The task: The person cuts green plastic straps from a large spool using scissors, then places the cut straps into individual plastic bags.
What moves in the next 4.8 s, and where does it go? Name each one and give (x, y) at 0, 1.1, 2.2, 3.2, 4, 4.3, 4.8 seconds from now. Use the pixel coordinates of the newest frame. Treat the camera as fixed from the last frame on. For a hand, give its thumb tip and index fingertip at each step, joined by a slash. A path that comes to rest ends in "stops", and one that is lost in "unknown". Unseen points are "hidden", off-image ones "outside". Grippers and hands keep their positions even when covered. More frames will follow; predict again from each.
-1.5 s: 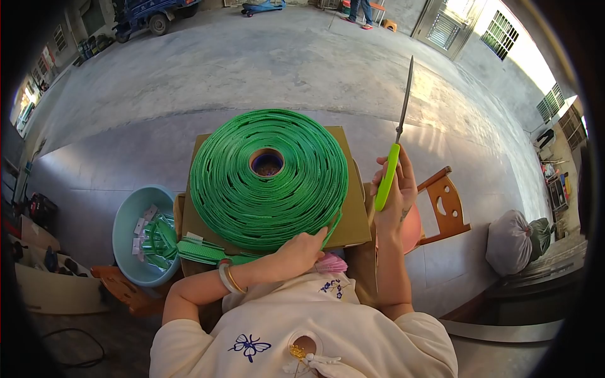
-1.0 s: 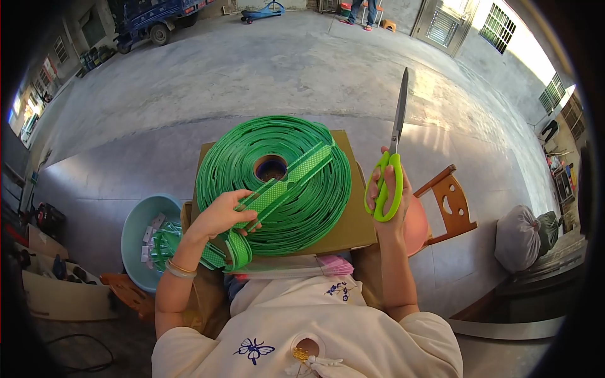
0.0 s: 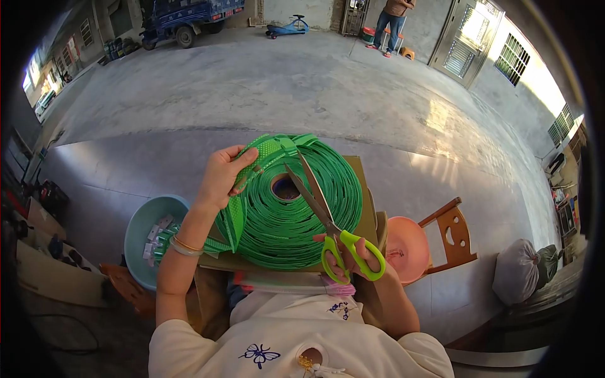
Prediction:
scissors with lime-green handles: (333, 230) (309, 232) (335, 201) (312, 199) stops
green dotted plastic strap: (232, 217) (244, 242) (187, 212) (304, 219) (293, 223) (296, 230) (276, 235)
left hand: (255, 150)/(258, 157) (261, 205)/(263, 203) (179, 190)/(184, 190) (294, 239)/(290, 226) (255, 238)/(257, 229) (267, 266)/(273, 254) (295, 221)/(294, 210)
right hand: (370, 239)/(317, 237) (329, 252)/(302, 234) (335, 223)/(341, 195) (331, 195)/(333, 192) (345, 188)/(346, 184) (319, 190)/(319, 187) (296, 228)/(276, 196)

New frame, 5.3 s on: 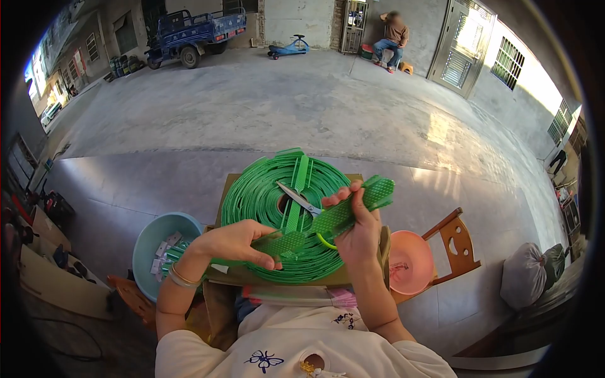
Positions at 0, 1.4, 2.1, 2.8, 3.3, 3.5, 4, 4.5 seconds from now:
green dotted plastic strap: (326, 222) (326, 270) (308, 253) (309, 253) (308, 253) (307, 253) (341, 233) (316, 237)
left hand: (277, 271)/(288, 250) (350, 267)/(355, 260) (339, 219)/(343, 211) (326, 215)/(331, 212) (322, 215)/(319, 217) (321, 217)/(310, 219) (308, 272)/(318, 250) (251, 267)/(261, 266)
right hand: (365, 189)/(355, 190) (335, 202)/(320, 205) (321, 229)/(312, 209) (304, 229)/(292, 235) (301, 233)/(290, 230) (297, 238)/(287, 234) (370, 201)/(365, 197) (392, 194)/(389, 190)

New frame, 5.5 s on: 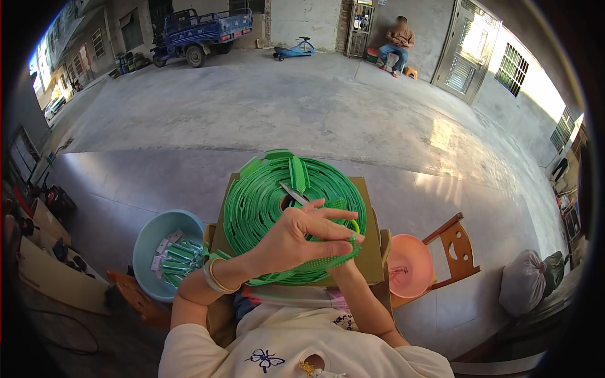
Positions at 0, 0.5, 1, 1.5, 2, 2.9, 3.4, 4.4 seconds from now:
green dotted plastic strap: (331, 261) (313, 252) (311, 257) (313, 250) (328, 241) (341, 233) (339, 245) (306, 264)
left hand: (348, 253)/(355, 244) (333, 217)/(336, 207) (322, 222)/(327, 217) (319, 216)/(322, 220) (321, 229)/(320, 209) (274, 266)/(283, 259) (280, 299)/(287, 288) (310, 238)/(313, 226)
right hand: (326, 218)/(313, 215) (354, 216)/(312, 210) (302, 241)/(298, 237) (303, 243)/(296, 244) (333, 219)/(326, 215) (399, 200)/(398, 194) (364, 205)/(359, 200) (313, 247)/(285, 245)

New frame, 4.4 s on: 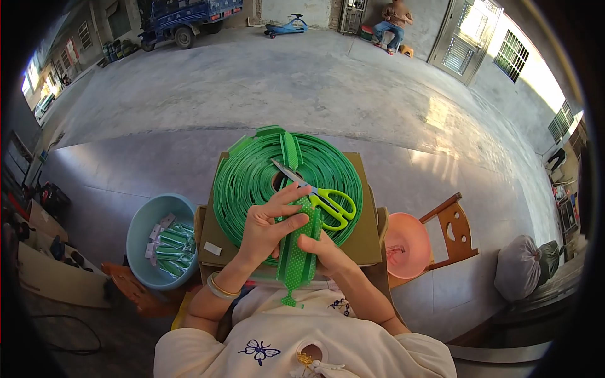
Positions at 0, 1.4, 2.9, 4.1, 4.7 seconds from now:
green dotted plastic strap: (300, 248) (322, 219) (336, 200) (324, 214) (342, 206)
left hand: (304, 219)/(306, 206) (277, 198)/(282, 188) (274, 210)/(282, 196) (306, 240)/(309, 238) (313, 238)/(309, 214)
right hand: (307, 229)/(277, 226) (325, 201)/(314, 198) (341, 189)/(325, 185) (333, 198)/(312, 191) (345, 199)/(324, 195)

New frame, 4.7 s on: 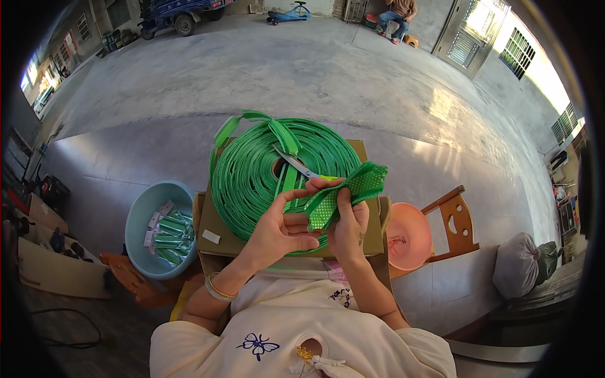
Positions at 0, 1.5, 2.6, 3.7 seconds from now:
green dotted plastic strap: (345, 195) (338, 180) (331, 180) (317, 192)
left hand: (314, 227)/(311, 202) (293, 266)/(289, 253) (279, 271)/(275, 269) (283, 219)/(293, 198)
right hand: (348, 187)/(327, 183) (339, 187)/(331, 190) (334, 191)/(325, 194) (317, 193)/(306, 199)

